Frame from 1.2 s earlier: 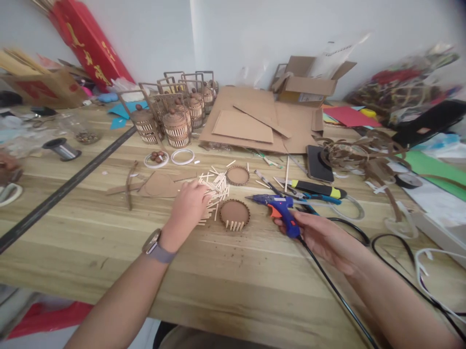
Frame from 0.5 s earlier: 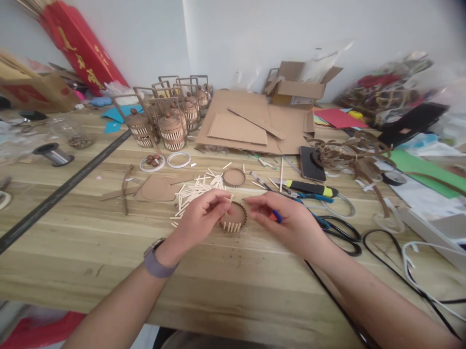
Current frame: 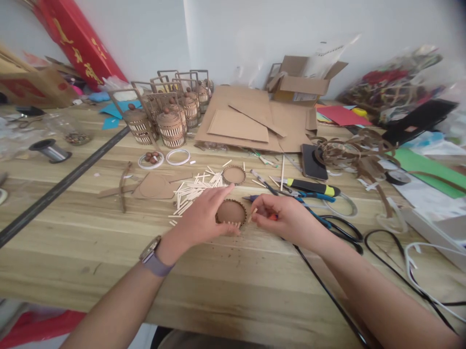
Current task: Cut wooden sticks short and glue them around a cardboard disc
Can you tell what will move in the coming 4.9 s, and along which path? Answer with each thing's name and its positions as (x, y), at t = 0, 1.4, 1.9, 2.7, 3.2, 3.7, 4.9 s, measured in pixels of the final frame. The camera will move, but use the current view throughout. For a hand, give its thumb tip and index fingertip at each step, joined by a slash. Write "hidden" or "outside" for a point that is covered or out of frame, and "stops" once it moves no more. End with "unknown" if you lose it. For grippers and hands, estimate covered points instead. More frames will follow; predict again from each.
blue hot glue gun: (268, 207) (268, 207) (268, 207) (277, 208) (314, 202) (297, 217) (278, 231)
short wooden stick: (252, 215) (241, 224) (240, 223) hidden hidden hidden hidden
left hand: (240, 231)/(237, 188) (239, 235)/(240, 195) (239, 233)/(236, 188) (236, 227)/(239, 188) (236, 227)/(238, 190) (235, 224)/(238, 189) (232, 223)/(237, 192)
right hand: (252, 217)/(252, 219) (244, 223)/(245, 226) unknown

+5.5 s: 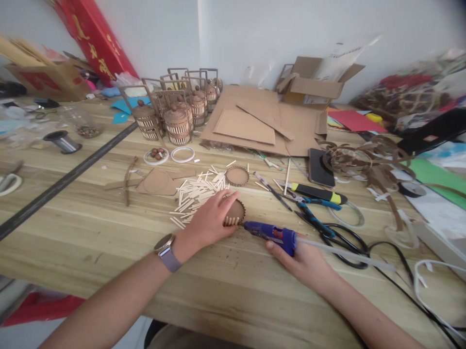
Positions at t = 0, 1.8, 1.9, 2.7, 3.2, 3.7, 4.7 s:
blue hot glue gun: (277, 237) (277, 205) (277, 205) (277, 205) (277, 205) (277, 205) (301, 197)
short wooden stick: hidden (231, 203) (241, 213) (242, 222) (240, 222) (241, 222) hidden
left hand: (233, 225)/(240, 194) (227, 209)/(231, 202) (233, 217)/(238, 213) (235, 234)/(238, 191) (234, 231)/(237, 192) (236, 231)/(241, 198) (235, 228)/(240, 190)
right hand: (266, 241)/(265, 247) (275, 252)/(260, 238) (255, 219)/(244, 206) (249, 223)/(243, 226) (245, 221)/(241, 225) (245, 221)/(241, 225) (292, 212)/(300, 212)

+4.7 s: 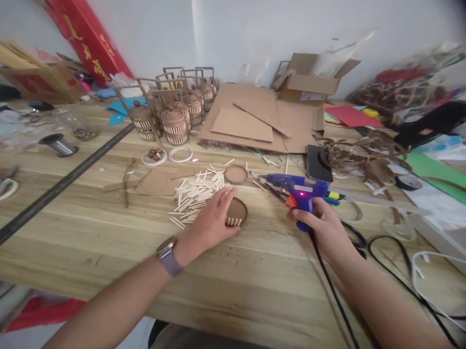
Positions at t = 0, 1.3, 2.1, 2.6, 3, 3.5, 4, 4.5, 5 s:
blue hot glue gun: (300, 193) (278, 229) (278, 231) (289, 216) (276, 205) (272, 203) stops
short wooden stick: hidden hidden hidden hidden hidden hidden (240, 201) (249, 214) (242, 220)
left hand: (235, 226)/(239, 189) (232, 222)/(234, 187) (232, 222)/(236, 187) (234, 227)/(236, 189) (204, 187)/(206, 186) (200, 195)/(202, 200) (229, 200)/(231, 204) (239, 234)/(237, 193) (233, 230)/(237, 191)
right hand: (291, 209)/(299, 208) (267, 236)/(266, 241) (265, 237)/(269, 245) (278, 212)/(275, 221) (286, 209)/(275, 211) (283, 218)/(278, 217) (261, 210)/(254, 200) (252, 216)/(249, 218) (245, 221)/(243, 226)

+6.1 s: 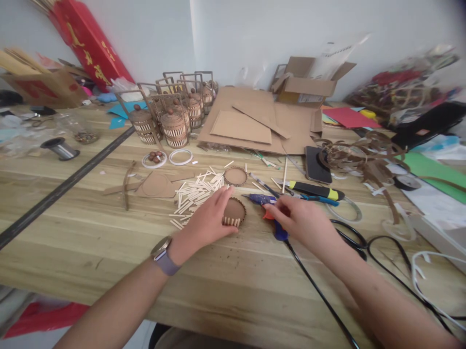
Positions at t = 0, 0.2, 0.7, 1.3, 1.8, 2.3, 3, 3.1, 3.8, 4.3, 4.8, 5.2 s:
blue hot glue gun: (272, 207) (272, 208) (309, 196) (286, 229) (281, 231) (281, 232) (290, 215) (289, 213) (272, 207) stops
left hand: (234, 230)/(236, 188) (236, 229)/(237, 187) (234, 225)/(236, 190) (233, 225)/(236, 188) (234, 225)/(235, 189) (234, 224)/(234, 190) (239, 232)/(233, 190) (242, 234)/(232, 189) (200, 203)/(203, 207) (202, 197)/(203, 203) (243, 216)/(240, 214) (235, 230)/(237, 192)
right hand: (263, 208)/(274, 219) (268, 218)/(284, 225) (297, 207)/(297, 205) (273, 237)/(268, 235) (269, 240)/(264, 241) (269, 239)/(262, 238) (278, 217)/(275, 222) (282, 215)/(275, 216) (282, 219)/(275, 212) (269, 207)/(263, 205) (248, 214)/(243, 215) (251, 218)/(245, 222)

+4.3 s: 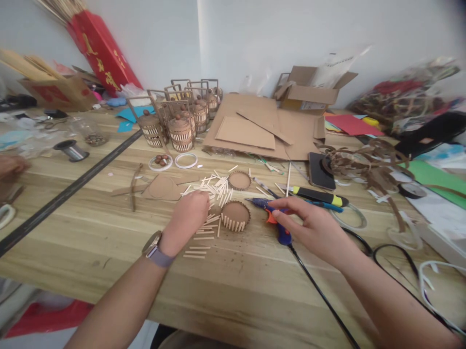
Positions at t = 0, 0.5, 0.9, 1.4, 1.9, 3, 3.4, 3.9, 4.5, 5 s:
cardboard disc with sticks around its rim: (235, 216) (235, 216) (237, 216) (237, 217) (238, 216) (267, 185) (289, 173) (281, 180) (281, 181) (274, 193)
short wooden stick: hidden (252, 218) (251, 222) (246, 225) (245, 226) hidden hidden hidden hidden hidden
pile of short wooden sticks: (211, 197) (211, 197) (211, 197) (211, 197) (211, 197) (211, 195) (219, 189) (227, 191) (227, 191) (222, 188)
left hand: (208, 200)/(208, 206) (249, 220)/(246, 217) (239, 234)/(242, 195) (238, 233)/(242, 197) (237, 231)/(245, 201) (236, 225)/(221, 193) (255, 210)/(236, 185) (254, 301)/(271, 260) (262, 272)/(262, 228) (257, 245)/(250, 210)
right hand: (274, 212)/(268, 209) (254, 217)/(249, 219) (256, 222)/(250, 226) (250, 223)/(246, 228) (247, 221)/(246, 226) (284, 198)/(279, 201) (307, 189)/(302, 190) (297, 192)/(292, 195) (295, 195)/(291, 198) (290, 206)/(285, 210)

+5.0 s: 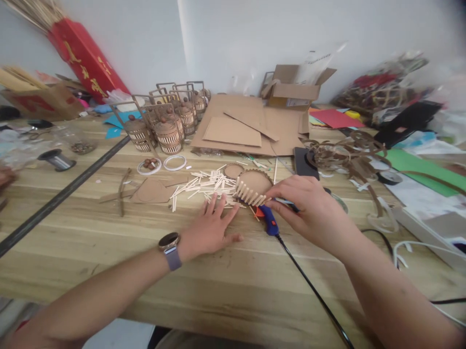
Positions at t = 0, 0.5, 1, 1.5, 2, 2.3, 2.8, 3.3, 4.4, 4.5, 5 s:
blue hot glue gun: (268, 216) (268, 216) (262, 206) (257, 199) (275, 197) (268, 212) (266, 224) (262, 230) (262, 232) (263, 233) (275, 226)
cardboard disc with sticks around its rim: (254, 188) (226, 231) (230, 230) (229, 215) (227, 219) (224, 217) stops
left hand: (245, 240)/(239, 207) (234, 248)/(226, 197) (232, 245)/(232, 205) (230, 229)/(231, 192) (229, 236)/(224, 192) (227, 232)/(219, 188) stops
right hand: (269, 200)/(265, 203) (242, 242)/(235, 237) (267, 216)/(273, 221) (259, 207)/(259, 207) (267, 210)/(271, 209) (257, 225)/(260, 224) (260, 237)/(257, 236) (255, 241)/(259, 242) (255, 241)/(259, 242) (255, 241)/(259, 243) (277, 243)/(263, 244)

